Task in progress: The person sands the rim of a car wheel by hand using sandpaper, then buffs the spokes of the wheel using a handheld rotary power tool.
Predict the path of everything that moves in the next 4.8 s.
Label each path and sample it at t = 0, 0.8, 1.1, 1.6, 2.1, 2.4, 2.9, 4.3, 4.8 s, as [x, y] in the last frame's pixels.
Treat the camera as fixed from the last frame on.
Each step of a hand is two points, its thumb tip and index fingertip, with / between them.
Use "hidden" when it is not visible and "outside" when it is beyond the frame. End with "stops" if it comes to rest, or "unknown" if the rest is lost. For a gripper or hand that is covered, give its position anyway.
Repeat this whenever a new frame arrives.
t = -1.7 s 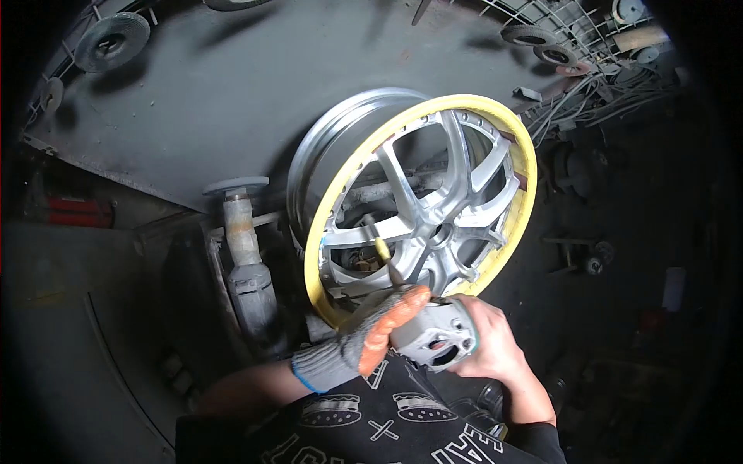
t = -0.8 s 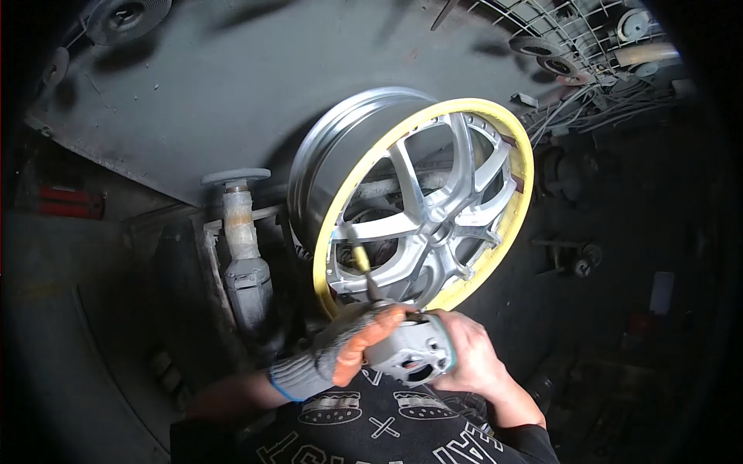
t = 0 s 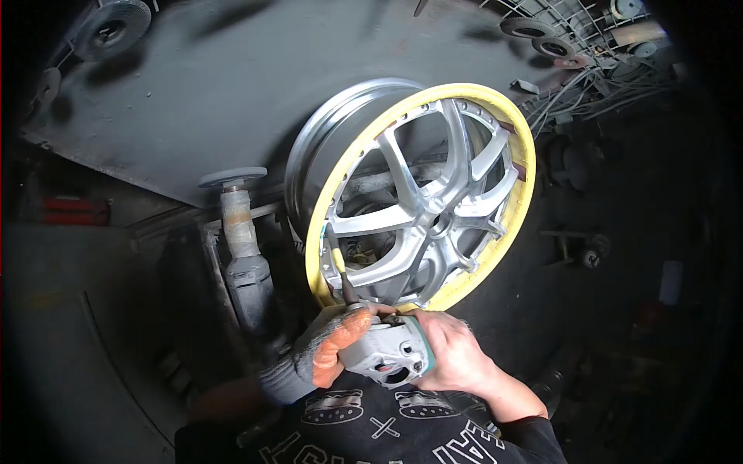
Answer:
green and gray rotary power tool: [384, 349] [406, 347] [382, 348] [404, 343] [432, 331] [444, 325] [393, 343] [448, 331] [397, 348]
left hand: [364, 312]/[395, 310] [386, 307]/[413, 306] [354, 302]/[391, 306] [380, 297]/[412, 303] [403, 292]/[432, 294] [417, 285]/[440, 289] [371, 303]/[403, 304] [426, 300]/[446, 298] [378, 312]/[406, 307]
right hand: [415, 366]/[415, 311] [433, 367]/[437, 309] [415, 368]/[419, 311] [429, 369]/[437, 307] [451, 355]/[458, 300] [459, 349]/[468, 291] [425, 364]/[427, 306] [461, 357]/[470, 302] [427, 368]/[428, 312]

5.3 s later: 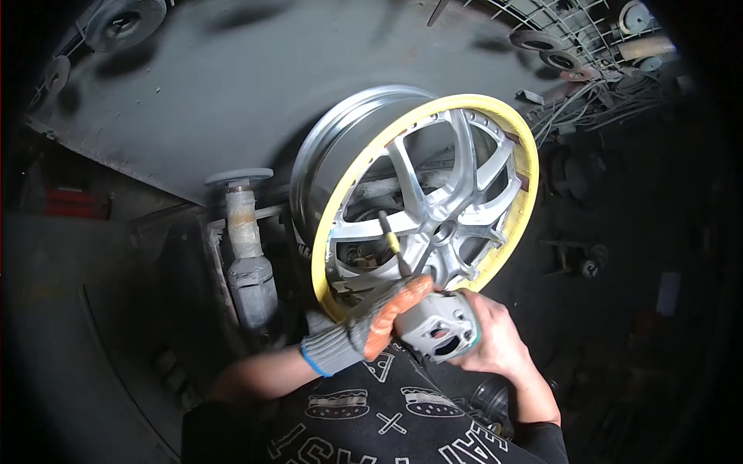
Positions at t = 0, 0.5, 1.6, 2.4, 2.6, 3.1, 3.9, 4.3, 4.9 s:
green and gray rotary power tool: [435, 325] [454, 338] [539, 306] [529, 304] [518, 305] [512, 285] [511, 265] [504, 268] [523, 293]
silver car wheel with yellow-taped rim: [421, 212] [421, 212] [400, 202] [414, 198] [423, 196] stops
left hand: [412, 279]/[436, 289] [427, 330]/[450, 301] [293, 268]/[293, 258] [333, 170]/[327, 173] [464, 263]/[437, 276] [540, 263]/[505, 255] [513, 272]/[524, 242] [502, 271]/[517, 244] [520, 276]/[541, 267]
right hand: [450, 351]/[458, 292] [445, 364]/[467, 306] [520, 335]/[534, 289] [517, 334]/[521, 278] [515, 340]/[520, 276] [502, 322]/[510, 263] [489, 315]/[498, 254] [483, 317]/[491, 262] [499, 340]/[507, 278]

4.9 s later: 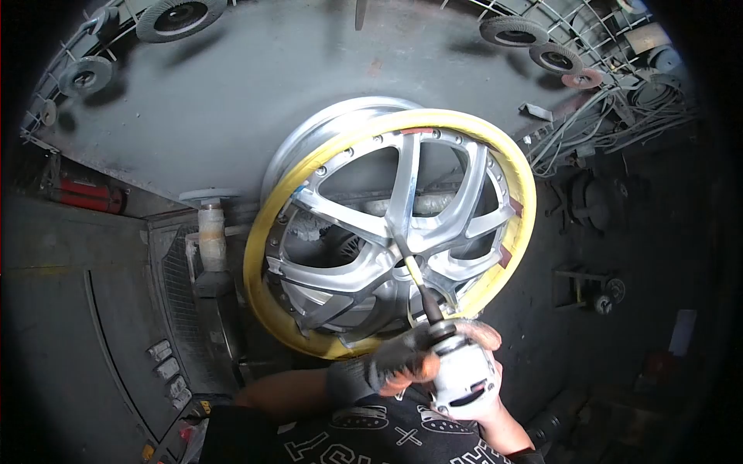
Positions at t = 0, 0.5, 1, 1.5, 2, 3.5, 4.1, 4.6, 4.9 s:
green and gray rotary power tool: [460, 369] [444, 329] [461, 376] [443, 325] [474, 373] [447, 339] [429, 375] [436, 357] [433, 347]
left hand: [420, 369]/[491, 342] [418, 296]/[472, 303] [436, 388]/[495, 351] [406, 287]/[471, 299] [469, 375]/[499, 345] [415, 307]/[481, 317] [414, 382]/[463, 362] [433, 354]/[460, 322] [424, 338]/[456, 317]
right hand: [431, 409]/[457, 341] [418, 373]/[442, 308] [429, 406]/[454, 343] [422, 367]/[442, 312] [442, 401]/[460, 344] [426, 381]/[446, 322] [411, 393]/[441, 341] [420, 381]/[444, 324] [417, 373]/[442, 316]

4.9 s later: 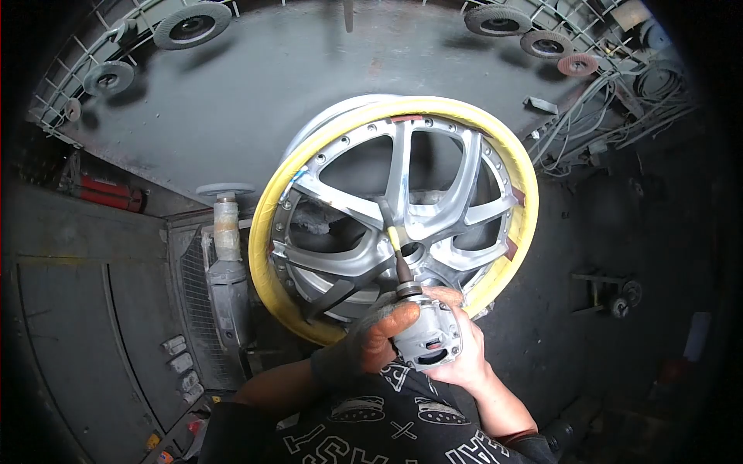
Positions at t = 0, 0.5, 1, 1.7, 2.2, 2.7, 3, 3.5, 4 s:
green and gray rotary power tool: [426, 328] [421, 352] [415, 361] [439, 344] [461, 335] [454, 327] [460, 345] [460, 351] [442, 300]
left hand: [410, 313]/[450, 298] [410, 353]/[451, 321] [396, 357]/[443, 327] [407, 356]/[459, 313] [454, 351]/[473, 314] [452, 344]/[459, 304] [461, 361]/[476, 318] [455, 365]/[483, 319] [424, 285]/[460, 271]
right hand: [413, 359]/[437, 299] [408, 373]/[434, 322] [402, 371]/[428, 327] [414, 372]/[443, 317] [427, 369]/[447, 313] [421, 365]/[437, 313] [422, 372]/[444, 318] [427, 380]/[447, 323] [416, 347]/[438, 291]

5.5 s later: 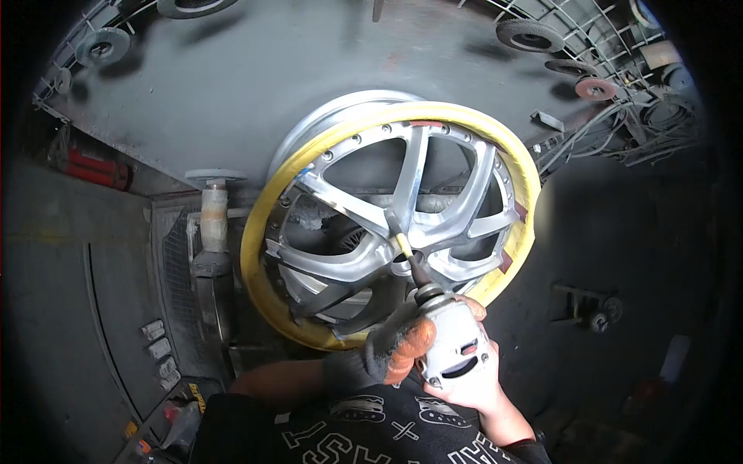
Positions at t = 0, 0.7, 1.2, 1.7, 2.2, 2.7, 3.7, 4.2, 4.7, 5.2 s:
green and gray rotary power tool: [448, 340] [447, 315] [462, 347] [496, 398] [488, 387] [467, 386] [227, 317] [219, 271] [269, 388] [423, 458]
left hand: [434, 334]/[465, 307] [418, 287]/[469, 288] [456, 351]/[483, 326] [485, 413]/[500, 386] [492, 420]/[510, 365] [478, 419]/[486, 361] [341, 261]/[341, 186] [434, 119]/[421, 67] [367, 362]/[369, 266] outside/[443, 422]
right hand: [420, 384]/[445, 325] [419, 364]/[442, 306] [430, 393]/[453, 332] [446, 430]/[468, 373] [453, 406]/[464, 368] [441, 391]/[436, 361] [239, 383]/[230, 330] [233, 375]/[222, 313] [295, 427]/[262, 385] [434, 456]/[398, 436]

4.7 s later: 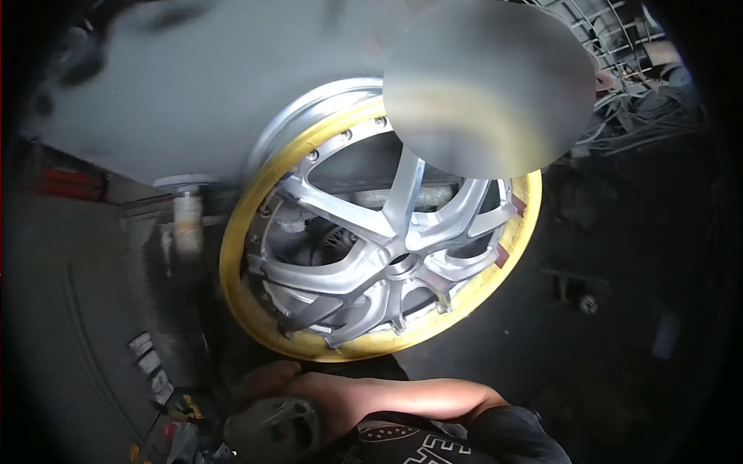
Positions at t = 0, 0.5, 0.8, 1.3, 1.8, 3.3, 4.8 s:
green and gray rotary power tool: [273, 429] outside outside [334, 432] [246, 363] [288, 439] outside
silver car wheel with yellow-taped rim: [381, 226] [381, 226] [381, 226] [381, 226] [378, 225] [393, 264] [388, 241]
left hand: [378, 393]/[371, 288] outside/[459, 437] outside/[469, 430] outside/[315, 402] [208, 376]/[219, 349] outside/[263, 420] outside/[276, 435]
right hand: [304, 458]/[261, 418] [447, 463]/[411, 451] [460, 459]/[424, 450] [459, 396]/[453, 359] [447, 114]/[455, 83] [572, 456]/[584, 437] [611, 344]/[612, 309]

